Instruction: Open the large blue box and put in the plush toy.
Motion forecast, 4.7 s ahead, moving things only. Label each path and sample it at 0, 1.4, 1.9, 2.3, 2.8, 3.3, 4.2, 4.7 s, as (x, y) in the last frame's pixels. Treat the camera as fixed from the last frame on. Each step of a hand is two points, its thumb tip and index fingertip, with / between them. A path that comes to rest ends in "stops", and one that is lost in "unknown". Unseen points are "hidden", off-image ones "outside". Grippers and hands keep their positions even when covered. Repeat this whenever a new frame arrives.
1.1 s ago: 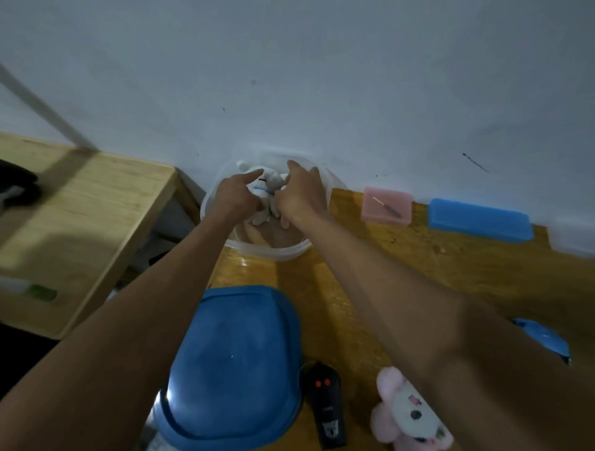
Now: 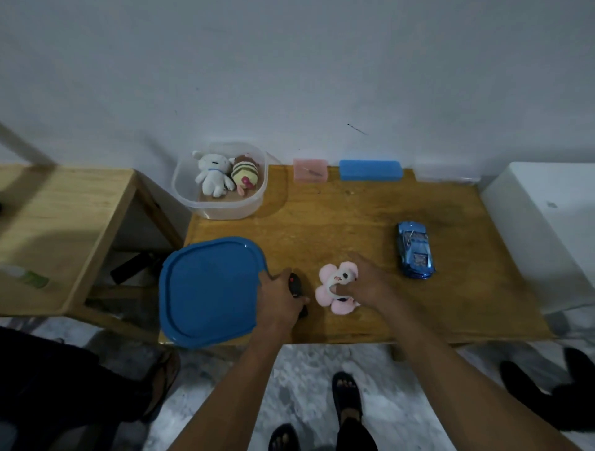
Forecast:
black remote control with red buttons: (297, 292) (206, 177) (215, 186) (210, 186) (210, 186) (210, 186) hidden hidden
pink and white plush toy: (337, 286) (233, 170) (233, 181) (234, 174) (232, 181) (232, 181) hidden hidden
large blue box lid: (214, 291) (214, 291) (214, 291) (214, 291) (214, 292) (215, 287) (227, 168) (221, 171)
left hand: (309, 296)/(288, 268) (208, 184)/(203, 156) (212, 191)/(218, 168) (198, 177)/(189, 164) (183, 288)/(165, 264) (200, 298)/(156, 265) (212, 175)/(176, 149) (209, 179)/(180, 165)
right hand: (331, 287)/(347, 253) (229, 169)/(233, 141) (231, 182)/(232, 158) (233, 170)/(236, 153) (236, 268)/(246, 246) (234, 271)/(255, 249) (248, 166)/(271, 141) (238, 169)/(261, 145)

